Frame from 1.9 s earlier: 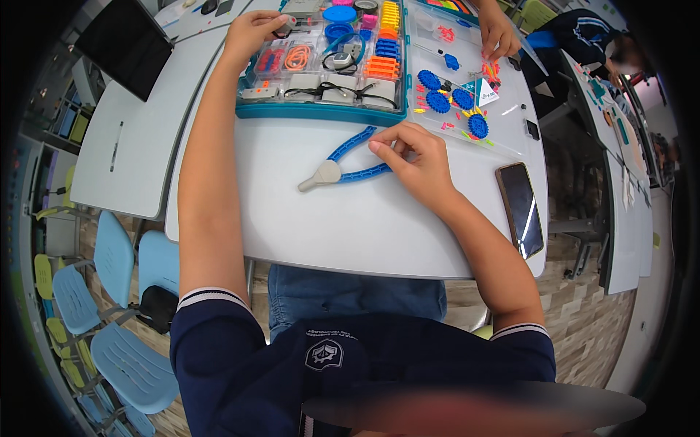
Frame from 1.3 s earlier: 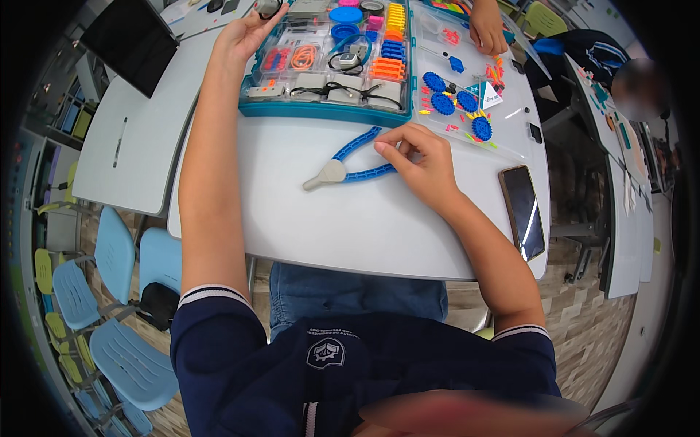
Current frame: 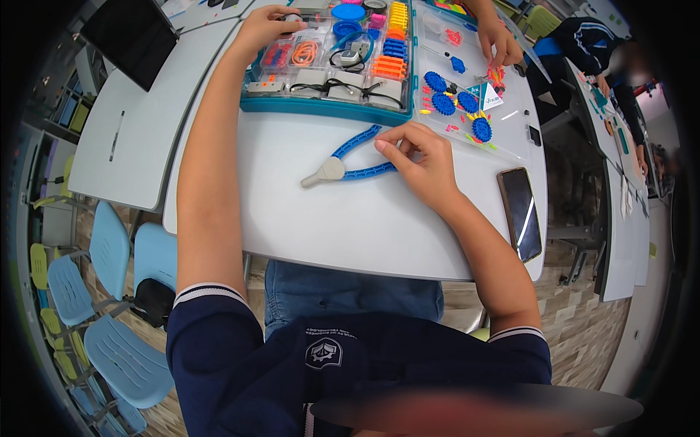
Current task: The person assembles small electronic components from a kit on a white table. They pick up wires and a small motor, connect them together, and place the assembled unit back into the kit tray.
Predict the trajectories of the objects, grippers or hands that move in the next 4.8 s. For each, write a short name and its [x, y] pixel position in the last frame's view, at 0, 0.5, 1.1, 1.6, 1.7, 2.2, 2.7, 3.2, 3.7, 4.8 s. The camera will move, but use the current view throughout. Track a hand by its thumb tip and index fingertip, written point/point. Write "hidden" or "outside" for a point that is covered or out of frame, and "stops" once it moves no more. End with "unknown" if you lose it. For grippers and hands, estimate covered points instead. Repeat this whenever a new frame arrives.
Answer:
small gray part with short black cable: [293, 21] [298, 27] [298, 29] hidden hidden hidden [295, 36] [295, 36] hidden hidden
gray motor with teal cable: [357, 46] [357, 46] [357, 46] [357, 46] [357, 46] [357, 46] [357, 46] [357, 46] [357, 46] [357, 19]
left hand: [301, 25]/[296, 14] [311, 35]/[302, 21] [307, 31]/[296, 30] [297, 29]/[294, 31] [296, 31]/[293, 35] [295, 35]/[296, 36] [292, 33]/[298, 31] [289, 33]/[295, 32] [305, 36]/[298, 36] outside

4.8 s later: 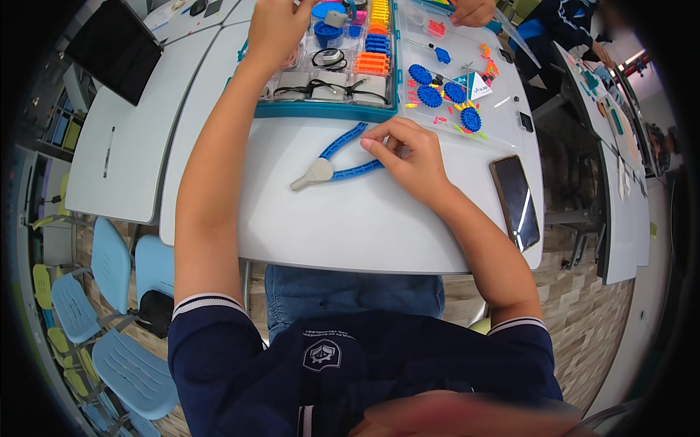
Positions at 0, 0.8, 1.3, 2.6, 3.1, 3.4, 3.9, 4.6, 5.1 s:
gray motor with teal cable: [336, 17] [441, 70] [464, 71] [448, 75] [436, 80] [432, 81] [444, 69] [435, 50] [436, 57]
left hand: outside [416, 71]/[409, 63] [424, 112]/[418, 99] [427, 118]/[416, 106] [419, 60]/[425, 62] [422, 67]/[429, 60] [437, 85]/[433, 62] [432, 51]/[424, 45] [430, 55]/[425, 57]
right hand: [368, 143]/[370, 139] [440, 81]/[443, 68] [461, 76]/[463, 67] [443, 81]/[455, 67] [429, 90]/[434, 70] [433, 89]/[433, 74] [461, 76]/[443, 78] [442, 83]/[433, 71] [453, 79]/[437, 76]

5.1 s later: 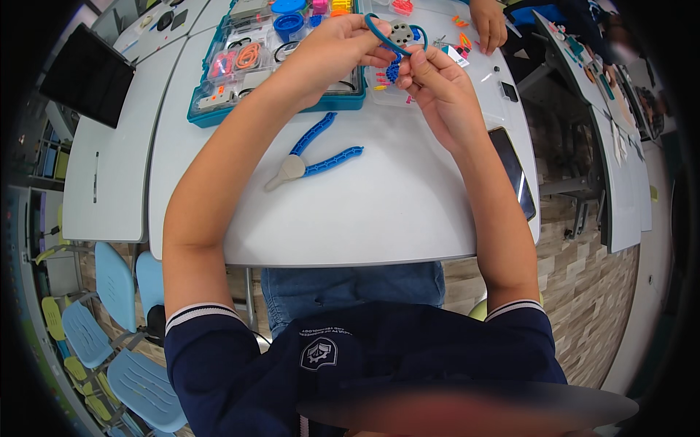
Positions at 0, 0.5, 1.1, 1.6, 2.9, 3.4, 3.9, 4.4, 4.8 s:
gray motor with teal cable: [400, 34] [402, 25] [409, 18] [424, 28] [403, 34] [416, 47] [400, 85] [393, 60] [394, 31]
left hand: [392, 32]/[390, 35] [397, 29]/[391, 30] [398, 23]/[391, 19] [419, 48]/[410, 20] [405, 47]/[395, 30] [409, 50]/[403, 38] [399, 91]/[396, 73] [399, 72]/[387, 51] [392, 34]/[377, 26]
right hand: [419, 53]/[403, 52] [435, 47]/[415, 55] [457, 51]/[438, 57] [460, 61]/[441, 74] [430, 54]/[407, 59] [401, 76]/[408, 72] [418, 73]/[419, 65] [434, 64]/[428, 47] [419, 58]/[419, 49]

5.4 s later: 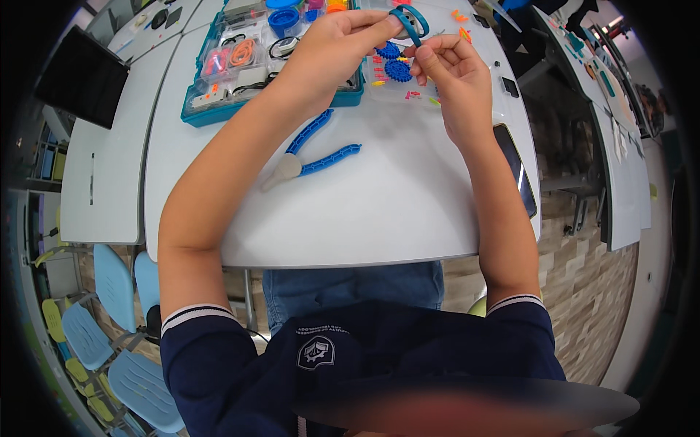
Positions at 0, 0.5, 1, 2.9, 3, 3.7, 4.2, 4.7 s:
gray motor with teal cable: [408, 24] [417, 31] [413, 34] [398, 31] [395, 25] [383, 20] [387, 28] [401, 36]
left hand: [398, 23]/[401, 30] [402, 30]/[415, 43] [393, 25]/[416, 40] [419, 36]/[409, 22] [418, 34]/[407, 20] [395, 17]/[391, 11] [395, 19]/[396, 18] [408, 36]/[405, 28]
right hand: [420, 49]/[422, 47] [423, 50]/[431, 41] [426, 48]/[433, 39] [422, 55]/[418, 30] [421, 54]/[417, 29] [410, 53]/[398, 29] [399, 62]/[399, 37] [408, 64]/[416, 38]

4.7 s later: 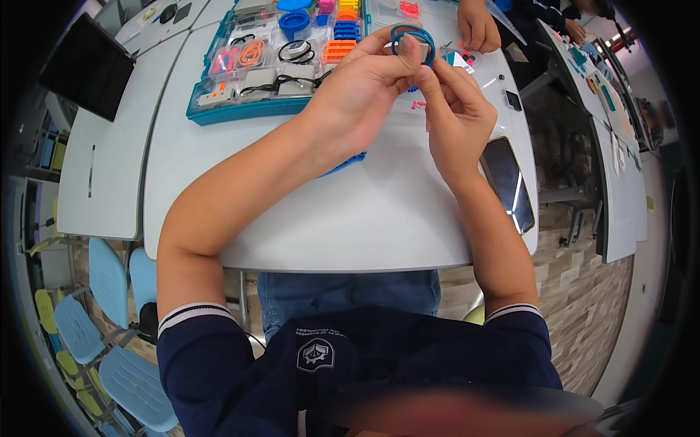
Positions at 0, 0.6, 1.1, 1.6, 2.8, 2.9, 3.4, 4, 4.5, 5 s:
gray motor with teal cable: [411, 46] [416, 39] [400, 51] [410, 51] [408, 57] [414, 59] [425, 64] [316, 9] [313, 12] outside
left hand: [419, 46]/[416, 38] [432, 44]/[419, 36] [415, 65]/[417, 48] [429, 58]/[423, 40] [430, 60]/[405, 41] [435, 69]/[406, 46] [447, 320]/[451, 314] [421, 290]/[435, 288] [440, 300]/[433, 315] [434, 302]/[437, 299]
right hand: [417, 74]/[425, 48] [426, 69]/[426, 52] [415, 75]/[420, 56] [427, 67]/[429, 61] [436, 68]/[438, 68] [438, 69]/[443, 70] [437, 67]/[440, 68] [323, 8]/[336, 4] [319, 11]/[329, 6] outside

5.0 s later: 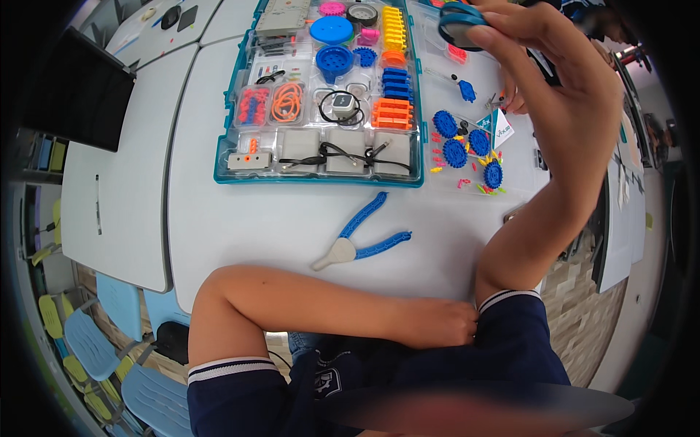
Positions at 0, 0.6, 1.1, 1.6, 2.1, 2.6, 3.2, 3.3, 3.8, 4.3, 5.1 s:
gray motor with teal cable: [462, 27] [431, 36] [404, 26] [321, 100] [282, 169] [384, 46] [436, 39] [435, 39] [419, 48] [424, 46] [366, 81]
gray sensor with looped black cable: [342, 104] [342, 104] [342, 104] [342, 104] [342, 104] [342, 104] [342, 104] [342, 104] [344, 105] [351, 86] [195, 51]
left hand: [450, 345]/[451, 340] [436, 336]/[437, 330] [439, 335]/[447, 332] [441, 332]/[442, 328] [444, 323]/[447, 321] [440, 335]/[447, 331] [394, 174]/[404, 167] [336, 91]/[348, 80] [330, 108]/[343, 91] [352, 89]/[343, 75] [198, 61]/[205, 52]
right hand: [472, 33]/[492, 25] [457, 46]/[462, 30] [433, 27]/[439, 25] [373, 122]/[360, 102] [342, 185]/[329, 159] [405, 64]/[419, 56] [454, 45]/[475, 43] [454, 49]/[475, 48] [433, 55]/[454, 51] [439, 57]/[457, 53] [388, 86]/[391, 69]

